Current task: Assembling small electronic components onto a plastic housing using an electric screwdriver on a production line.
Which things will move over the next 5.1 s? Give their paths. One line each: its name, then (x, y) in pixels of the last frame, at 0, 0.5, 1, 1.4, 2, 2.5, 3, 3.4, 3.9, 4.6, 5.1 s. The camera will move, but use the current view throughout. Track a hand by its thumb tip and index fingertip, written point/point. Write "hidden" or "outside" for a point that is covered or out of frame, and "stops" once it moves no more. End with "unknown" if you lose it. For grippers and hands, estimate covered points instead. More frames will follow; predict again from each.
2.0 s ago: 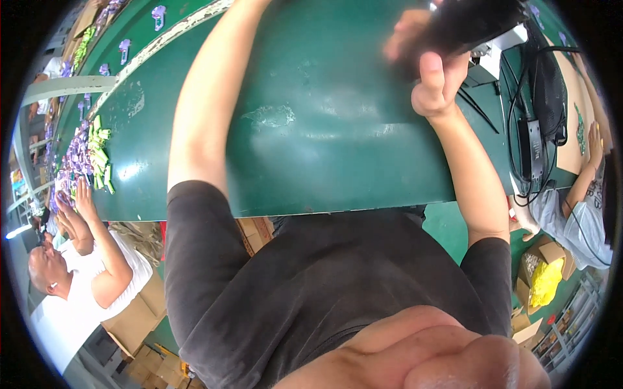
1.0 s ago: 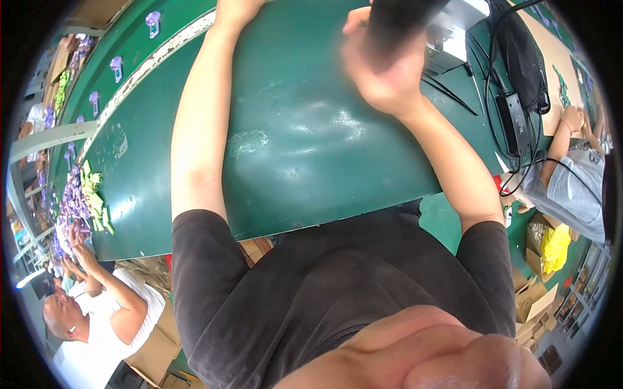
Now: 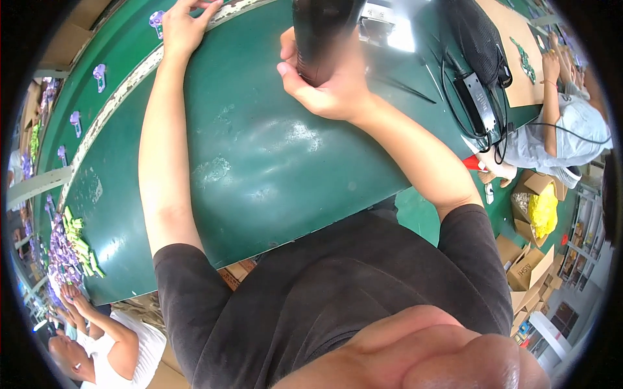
black electric screwdriver: (324, 29) (335, 24) (355, 14) (329, 27) (345, 34) (363, 42) (340, 55) (338, 47) (378, 29) (336, 10) (340, 26)
purple housing with circuit board: (158, 23) (158, 23) (193, 29) (235, 41) (301, 68) (304, 90) (299, 97) (297, 94) (255, 54) hidden hidden
left hand: (214, 4)/outside (215, 3)/(208, 3) outside outside (315, 104)/(323, 96) (312, 118)/(306, 98) (309, 123)/(304, 105) (309, 121)/(304, 101) (269, 67)/(256, 45) outside (321, 121)/(314, 94)
right hand: (279, 74)/(294, 23) (277, 70)/(300, 25) (299, 65)/(310, 9) (283, 71)/(296, 33) unknown

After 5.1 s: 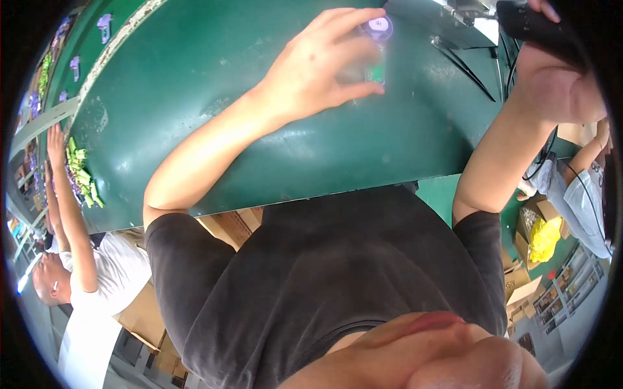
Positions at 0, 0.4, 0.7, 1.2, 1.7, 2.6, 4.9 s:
black electric screwdriver: outside (447, 9) (448, 29) (426, 16) outside outside hidden
purple housing with circuit board: (377, 47) (378, 49) (376, 51) (373, 48) outside hidden hidden
left hand: (375, 81)/(377, 50) (370, 88)/(363, 70) (368, 88)/(361, 72) (368, 85)/(364, 68) outside unknown

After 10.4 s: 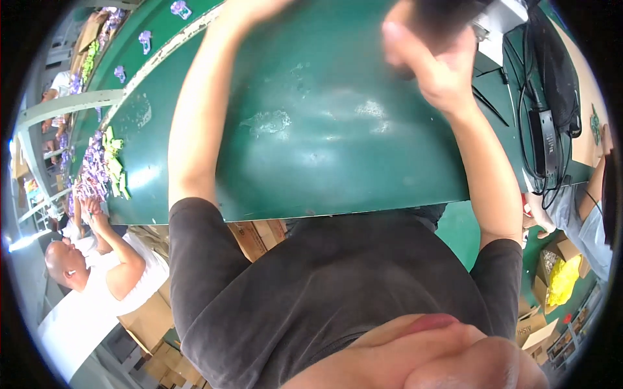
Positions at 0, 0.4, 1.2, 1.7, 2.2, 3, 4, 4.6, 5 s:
black electric screwdriver: (446, 18) (430, 2) (452, 26) (466, 45) (460, 32) outside (341, 153) (336, 155) (567, 49)
purple housing with circuit board: hidden hidden (406, 67) (397, 70) (400, 66) outside hidden hidden hidden
purple housing with circuit board: hidden hidden hidden hidden hidden hidden hidden outside (387, 68)
left hand: outside outside (401, 103)/(399, 85) (392, 102)/(394, 85) (396, 106)/(395, 85) outside unknown
right hand: (430, 43)/(451, 7) (399, 34)/(402, 15) unknown

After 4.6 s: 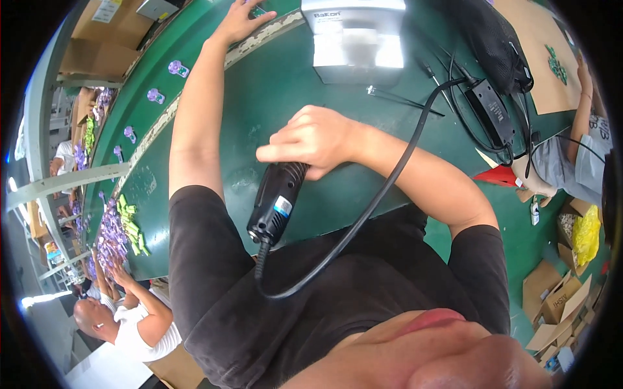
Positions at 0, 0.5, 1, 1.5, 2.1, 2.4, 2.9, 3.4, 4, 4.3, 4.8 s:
black electric screwdriver: (278, 197) (394, 16) (373, 21) (345, 44) (324, 83) (321, 64) (297, 78) (335, 74) (325, 89) (320, 88) (338, 61)
purple housing with circuit board: (255, 10) (303, 117) (314, 121) (317, 115) (312, 118) (286, 114) (288, 116) (305, 117) (317, 117) stops
left hand: (275, 17)/outside (317, 133)/(300, 83) (323, 144)/(313, 107) (322, 141)/(315, 126) (315, 137)/(310, 125) (299, 128)/(285, 111) (300, 125)/(285, 109) (315, 140)/(305, 125) (318, 140)/(314, 125) stops
right hand: (297, 167)/(271, 158) (315, 35)/outside (343, 2)/outside (304, 5)/outside (288, 76)/(294, 21) (299, 78)/(285, 39) (275, 99)/(268, 74) (305, 61)/(295, 14) (305, 84)/(300, 33) (296, 90)/(292, 43) (298, 80)/(295, 41)

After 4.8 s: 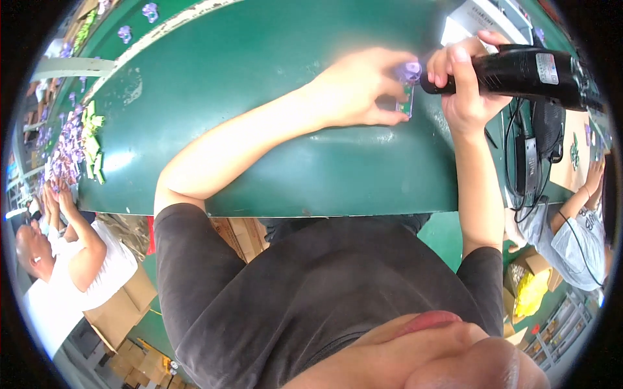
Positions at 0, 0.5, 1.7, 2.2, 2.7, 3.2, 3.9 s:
black electric screwdriver: (511, 72) (491, 38) (515, 77) (496, 70) (491, 65) (503, 61) (474, 37)
left hand: (400, 113)/(401, 94) outside (398, 116)/(410, 98) (395, 105)/(403, 89) (401, 118)/(407, 100) (379, 12)/outside outside
right hand: (455, 50)/(483, 23) (433, 45)/(451, 18) (510, 44)/(518, 22) (479, 43)/(489, 21) (454, 42)/(466, 21) (447, 40)/(465, 20) (428, 45)/(449, 37)

